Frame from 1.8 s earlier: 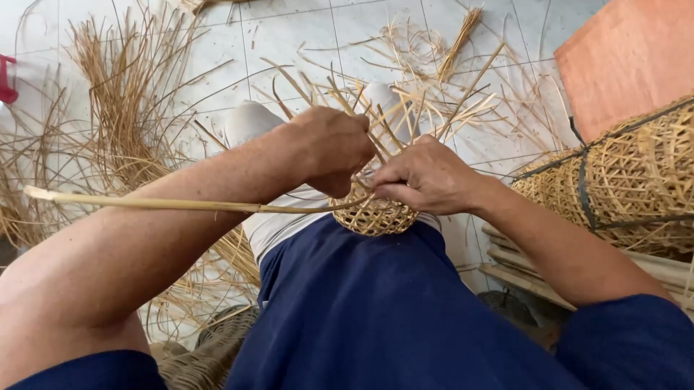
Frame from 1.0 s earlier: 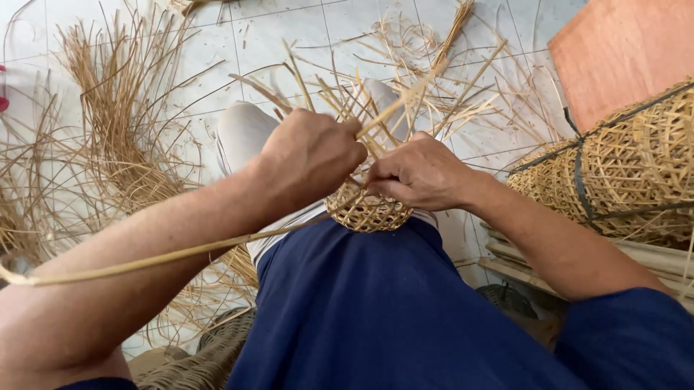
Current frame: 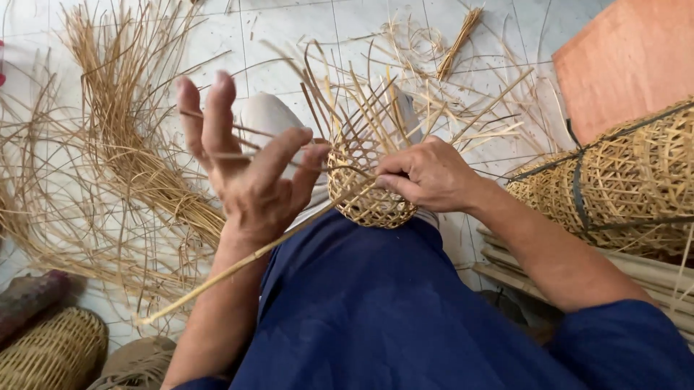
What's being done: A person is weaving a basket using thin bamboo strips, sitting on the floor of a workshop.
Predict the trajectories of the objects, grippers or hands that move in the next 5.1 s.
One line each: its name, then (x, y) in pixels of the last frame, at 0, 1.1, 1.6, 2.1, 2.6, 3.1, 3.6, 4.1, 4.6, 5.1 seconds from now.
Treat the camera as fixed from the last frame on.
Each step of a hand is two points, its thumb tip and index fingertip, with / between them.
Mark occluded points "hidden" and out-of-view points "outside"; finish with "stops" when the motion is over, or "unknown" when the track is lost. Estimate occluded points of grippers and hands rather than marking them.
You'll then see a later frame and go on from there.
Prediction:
small unfinished bamboo basket: (371, 182) (369, 183) (372, 184) (369, 181) (375, 182) (378, 183) (383, 187) stops
left hand: (326, 138)/(310, 132) (266, 224)/(271, 213) (349, 170)/(349, 162) (324, 235)/(329, 205) (328, 185)/(345, 164) (367, 178)/(367, 174) (378, 176)/(383, 177) (382, 189)/(368, 147) (376, 185)/(385, 180) (379, 184)/(383, 181)
right hand: (376, 183)/(380, 187) (375, 179)/(383, 195) (371, 177)/(385, 189) (372, 174)/(383, 193) (379, 174)/(385, 193) (375, 181)/(379, 195) (383, 185)/(381, 196) (382, 187)/(393, 202) (383, 185)/(400, 199) (381, 181)/(403, 203)

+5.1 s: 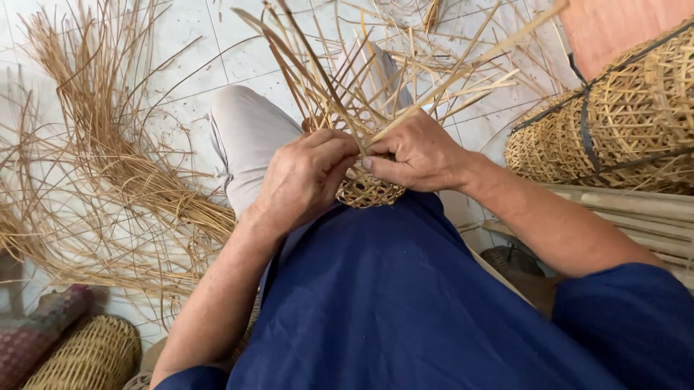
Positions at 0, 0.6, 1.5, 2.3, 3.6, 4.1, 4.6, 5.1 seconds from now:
small unfinished bamboo basket: (364, 160) (365, 158) (369, 157) (369, 160) (378, 161) (380, 160) (370, 149) (353, 121)
left hand: (358, 158)/(362, 153) (350, 152)/(356, 141) (373, 156)/(377, 151) (352, 153)/(357, 147) (374, 151)/(369, 154) (384, 156)/(375, 155) (367, 158)/(360, 157) (372, 198)/(379, 191)
right hand: (360, 154)/(388, 174) (356, 149)/(383, 169) (353, 154)/(377, 168) (369, 151)/(378, 171) (397, 170)/(399, 175) (396, 174)/(398, 169) (432, 138)/(445, 108) (428, 115)/(398, 102)

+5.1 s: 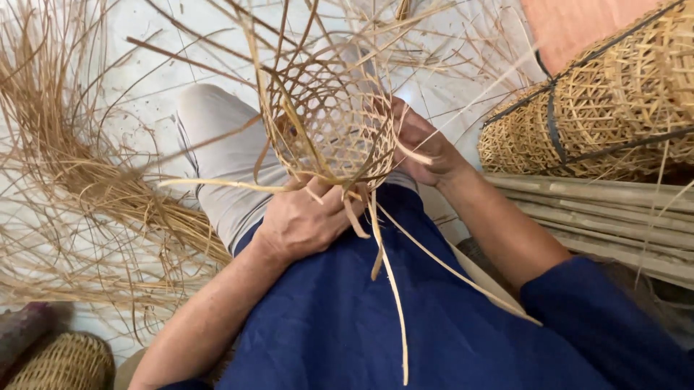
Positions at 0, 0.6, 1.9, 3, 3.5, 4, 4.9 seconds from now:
small unfinished bamboo basket: (331, 125) (337, 125) (354, 157) (358, 162) (362, 164) (364, 162) (357, 165)
left hand: (354, 206)/(361, 198) (341, 203)/(352, 190) (351, 133)/(344, 135) (364, 135)/(347, 133) (372, 139)/(352, 121) (356, 142)/(357, 115) (343, 162)/(338, 139)
right hand: (406, 117)/(376, 104) (397, 147)/(381, 123) (380, 198)/(373, 128) (373, 131)/(356, 121) (383, 137)/(379, 111) (379, 176)/(377, 141) (365, 154)/(367, 154)

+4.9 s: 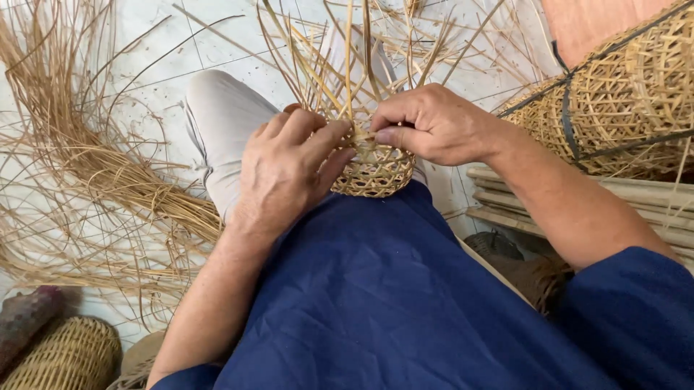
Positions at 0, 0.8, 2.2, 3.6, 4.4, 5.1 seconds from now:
left hand: (353, 147)/(348, 123) (342, 122)/(336, 127) (298, 156)/(310, 122) (326, 150)/(300, 149) (344, 142)/(343, 124) (366, 112)/(375, 109)
right hand: (375, 140)/(377, 141) (373, 125)/(369, 137) (357, 135)/(352, 147) (353, 152)/(350, 160) (351, 139)/(361, 154) (361, 132)/(369, 148)

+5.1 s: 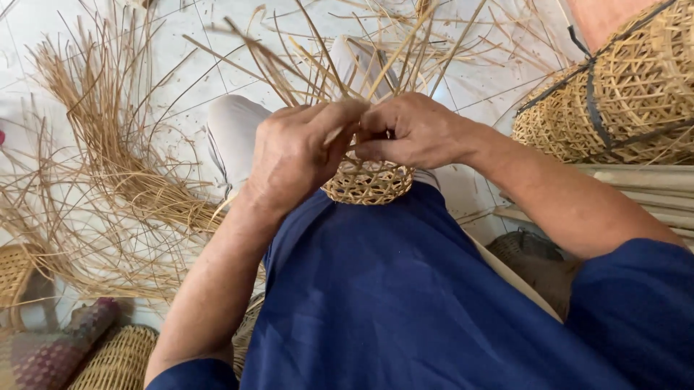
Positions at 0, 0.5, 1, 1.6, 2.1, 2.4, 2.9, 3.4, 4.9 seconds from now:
left hand: (355, 124)/(363, 121) (337, 157)/(332, 161) (354, 152)/(348, 151) (364, 139)/(363, 131) (354, 154)/(368, 148) (358, 147)/(363, 135) (359, 146)/(361, 144) (345, 143)/(337, 143) (325, 166)/(331, 160)
right hand: (354, 143)/(364, 157) (353, 150)/(355, 162) (359, 147)/(361, 158) (361, 148)/(354, 151) (360, 141)/(364, 155) (359, 143)/(362, 155) (366, 143)/(364, 153) (402, 124)/(395, 95) (369, 136)/(363, 144)

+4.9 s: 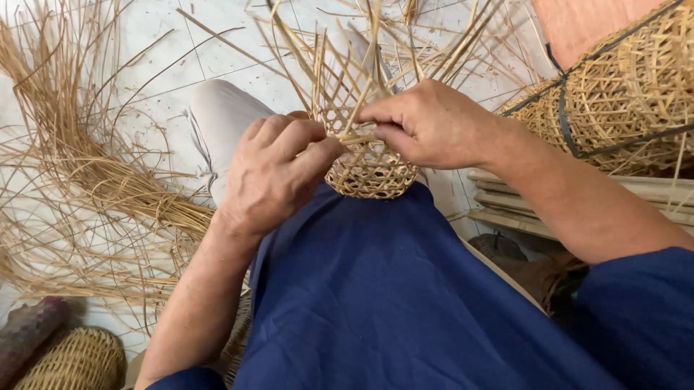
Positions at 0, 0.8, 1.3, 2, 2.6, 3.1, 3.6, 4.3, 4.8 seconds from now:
small unfinished bamboo basket: (367, 149) (376, 150) (379, 144) (370, 154) (372, 150) (375, 151) (378, 150) (390, 153) (388, 151)
left hand: (334, 152)/(339, 148) (360, 158)/(352, 128) (351, 127)/(344, 121) (344, 140)/(342, 126) (357, 120)/(341, 113) (358, 117)/(360, 117) (358, 123)/(361, 118) (384, 126)/(372, 121) (388, 110)/(381, 111)
right hand: (377, 125)/(370, 134) (378, 144)/(376, 145) (386, 110)/(359, 124) (361, 144)/(359, 139) (363, 133)/(367, 138) (366, 139)/(363, 136) (359, 117)/(387, 142) (400, 123)/(435, 140) (398, 127)/(412, 148)

